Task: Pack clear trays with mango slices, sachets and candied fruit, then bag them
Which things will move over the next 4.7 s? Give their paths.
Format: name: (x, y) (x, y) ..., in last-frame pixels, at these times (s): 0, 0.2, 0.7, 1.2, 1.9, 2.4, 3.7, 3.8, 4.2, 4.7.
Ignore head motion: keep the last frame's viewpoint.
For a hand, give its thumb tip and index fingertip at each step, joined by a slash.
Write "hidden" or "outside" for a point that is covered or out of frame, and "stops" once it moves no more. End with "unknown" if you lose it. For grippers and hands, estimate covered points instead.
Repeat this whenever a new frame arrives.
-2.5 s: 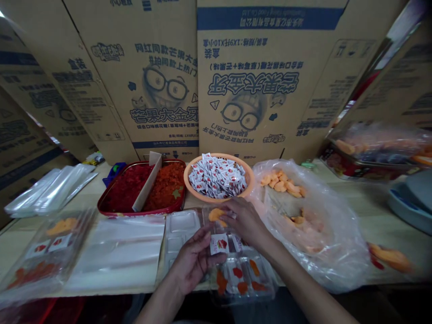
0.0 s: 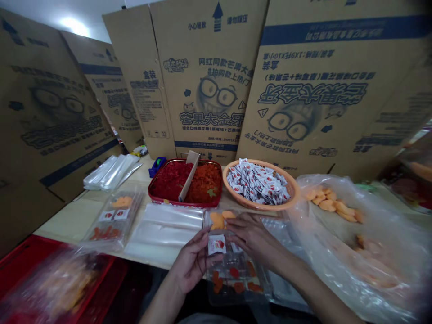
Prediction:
clear compartment tray: (231, 254) (207, 250) (177, 250) (186, 253) (189, 250) (183, 242) (232, 229) (233, 227) (206, 232) (209, 231)
orange mango slice: (216, 221) (194, 223) (166, 227) (176, 225) (172, 221) (169, 218) (229, 197) (230, 195) (200, 198) (205, 199)
orange mango slice: (229, 217) (205, 220) (176, 223) hidden hidden (181, 213) (242, 202) (242, 201) (213, 201) (217, 202)
clear plastic tray lid: (233, 235) (233, 235) (220, 247) (192, 251) (190, 250) (183, 241) (232, 228) (233, 226) (206, 230) (209, 230)
clear plastic packing bag: (167, 232) (167, 232) (167, 232) (167, 232) (167, 232) (167, 232) (182, 225) (189, 214) (200, 226) (177, 223)
left hand: (209, 237)/(211, 225) (184, 242)/(188, 230) (157, 246)/(160, 235) (167, 239)/(174, 229) (168, 236)/(176, 227) (167, 239)/(169, 225) (174, 221)/(171, 220) (174, 216)/(169, 217) (183, 224)/(175, 229) (165, 221)/(170, 227)
right hand: (231, 233)/(225, 230) (230, 212)/(223, 207) (219, 208)/(220, 207) (174, 203)/(179, 209) (172, 205)/(178, 204) (187, 210)/(191, 205) (239, 217)/(241, 211) (239, 215)/(240, 209) (213, 217)/(213, 208) (217, 216)/(218, 209)

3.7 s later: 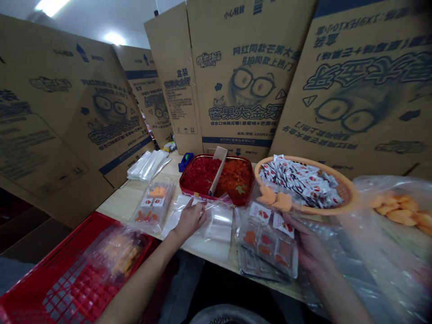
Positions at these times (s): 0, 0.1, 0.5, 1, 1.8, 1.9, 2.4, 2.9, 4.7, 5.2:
clear compartment tray: (271, 229) (273, 227) (243, 228) (246, 228) (246, 170) (245, 171) (231, 192) (215, 213) (157, 198) (152, 186)
orange mango slice: (267, 195) (268, 194) (236, 194) (241, 195) (260, 151) (259, 151) (233, 169) (213, 185) (157, 185) (147, 174)
orange mango slice: (283, 202) (284, 201) (251, 197) (255, 199) (273, 161) (272, 161) (248, 172) (229, 187) (164, 185) (156, 172)
clear plastic tray lid: (271, 228) (273, 226) (243, 226) (246, 226) (247, 169) (246, 170) (232, 192) (214, 215) (156, 197) (151, 185)
clear plastic packing bag: (211, 219) (218, 209) (231, 223) (207, 217) (210, 223) (210, 223) (216, 230) (212, 248) (161, 209) (158, 196)
stack of bagged fruit trays: (152, 207) (152, 207) (152, 207) (152, 207) (152, 207) (152, 207) (152, 207) (152, 207) (153, 208) (150, 194)
left hand: (207, 214)/(204, 212) (208, 209)/(203, 210) (219, 218)/(210, 221) (202, 213)/(205, 219) (207, 222)/(205, 225) (206, 221)/(204, 225) (205, 226)/(206, 224) (191, 232)/(194, 229) (152, 176)/(152, 179) (142, 177)/(146, 174)
right hand: (280, 217)/(282, 211) (280, 215)/(281, 209) (251, 214)/(250, 205) (256, 214)/(256, 207) (260, 171)/(264, 165) (259, 172)/(263, 165) (244, 186)/(246, 183) (231, 196)/(233, 175) unknown

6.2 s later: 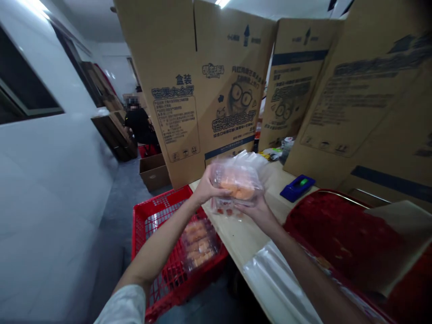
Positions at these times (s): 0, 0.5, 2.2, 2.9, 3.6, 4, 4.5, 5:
clear compartment tray: (233, 183) (171, 198) hidden hidden hidden hidden hidden hidden
clear plastic tray lid: (233, 181) (171, 197) hidden hidden hidden hidden hidden hidden
clear plastic packing bag: (232, 188) (171, 202) hidden hidden hidden hidden hidden hidden
stack of bagged fruit trays: (232, 193) (172, 204) hidden hidden hidden hidden hidden hidden
left hand: (231, 192)/(223, 165) (168, 197)/(155, 188) outside unknown
right hand: (236, 202)/(245, 180) (239, 240)/(248, 211) unknown

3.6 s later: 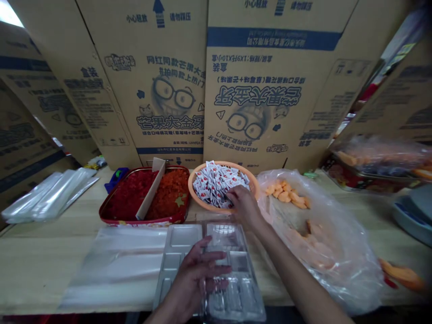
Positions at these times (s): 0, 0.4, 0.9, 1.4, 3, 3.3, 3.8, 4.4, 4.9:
clear compartment tray: (229, 268) (226, 261) (224, 263) (220, 265) (201, 230) (210, 231) (217, 246) (217, 246) (206, 242)
white and red sachet: hidden hidden (208, 212) (203, 220) (188, 229) (197, 227) (203, 237) (204, 237) (193, 236)
white and red sachet: hidden hidden (218, 215) (211, 225) (209, 222) (219, 224) (228, 238) (227, 238) (215, 234)
orange mango slice: hidden hidden hidden hidden (278, 193) (239, 222) (206, 212) (206, 219) (196, 213)
left hand: (216, 263)/(211, 239) (202, 256)/(200, 236) (206, 251)/(206, 232) (203, 252)/(205, 234) (194, 239)/(195, 224) (198, 230)/(205, 222) (200, 234)/(207, 222) (203, 237)/(207, 223) (194, 237)/(195, 226)
right hand: (226, 197)/(225, 198) (231, 189)/(228, 191) (210, 205)/(210, 204) (204, 211)/(202, 213) (284, 195)/(280, 193) (248, 212)/(242, 216) (207, 208)/(205, 215) (208, 219)/(203, 223) (274, 187)/(269, 184)

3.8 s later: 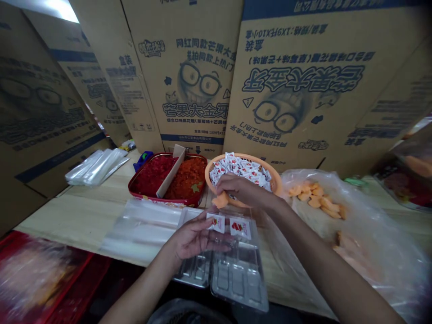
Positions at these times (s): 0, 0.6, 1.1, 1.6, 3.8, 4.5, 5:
clear compartment tray: (228, 232) (228, 234) (216, 228) (209, 223) (128, 204) (129, 203) (133, 202)
white and red sachet: (215, 222) (216, 223) (205, 220) (198, 218) (122, 206) stops
white and red sachet: (240, 228) (239, 229) (227, 223) (219, 218) (133, 198) (137, 198) (139, 197)
orange mango slice: (221, 200) (219, 206) (210, 200) (201, 199) (117, 194) (119, 193) (121, 193)
left hand: (213, 219)/(221, 210) (215, 222)/(220, 211) (206, 221)/(208, 212) (197, 218)/(201, 205) (116, 205)/(124, 198) (118, 204)/(126, 198) (118, 204)/(128, 197)
right hand: (222, 196)/(219, 202) (222, 207)/(217, 210) (302, 189)/(296, 184) unknown

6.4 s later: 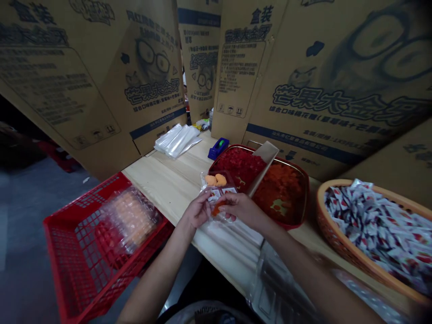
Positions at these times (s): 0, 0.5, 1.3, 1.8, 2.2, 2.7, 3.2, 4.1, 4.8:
clear compartment tray: (220, 196) (220, 196) (222, 197) (221, 199) (222, 202) (230, 215) (237, 232) (229, 237) (226, 240)
white and red sachet: (214, 194) (214, 193) (214, 194) (213, 196) (217, 202) (221, 211) (227, 223) (217, 226) (213, 231)
white and red sachet: (229, 191) (229, 192) (229, 192) (231, 194) (233, 195) (246, 209) (251, 223) (240, 229) (234, 233)
orange mango slice: (211, 181) (210, 180) (210, 180) (211, 182) (212, 183) (220, 193) (228, 202) (218, 207) (215, 211)
orange mango slice: (221, 180) (220, 180) (220, 179) (221, 181) (223, 183) (233, 194) (242, 204) (232, 209) (229, 212)
red candied fruit piece: (226, 208) (226, 207) (225, 215) hidden hidden hidden (245, 256) (233, 265) (228, 269)
orange candied fruit pieces: (217, 210) (214, 212) (214, 213) (214, 217) (214, 221) (227, 238) (227, 252) (215, 261) (211, 265)
orange candied fruit pieces: hidden (233, 210) (238, 212) hidden hidden hidden (264, 255) (252, 264) (247, 268)
left hand: (212, 192)/(217, 188) (212, 191)/(217, 188) (211, 192)/(217, 186) (211, 192)/(215, 189) (212, 196)/(217, 191) (222, 207)/(224, 199) (224, 220)/(229, 208) (214, 229)/(218, 216) (210, 232)/(214, 217)
right hand: (219, 208)/(216, 206) (231, 210)/(229, 210) (245, 199)/(240, 200) (214, 212)/(212, 213) (220, 213)/(216, 212) (230, 225)/(229, 227) (300, 244)/(295, 236) (287, 242)/(291, 238) (294, 243)/(292, 240)

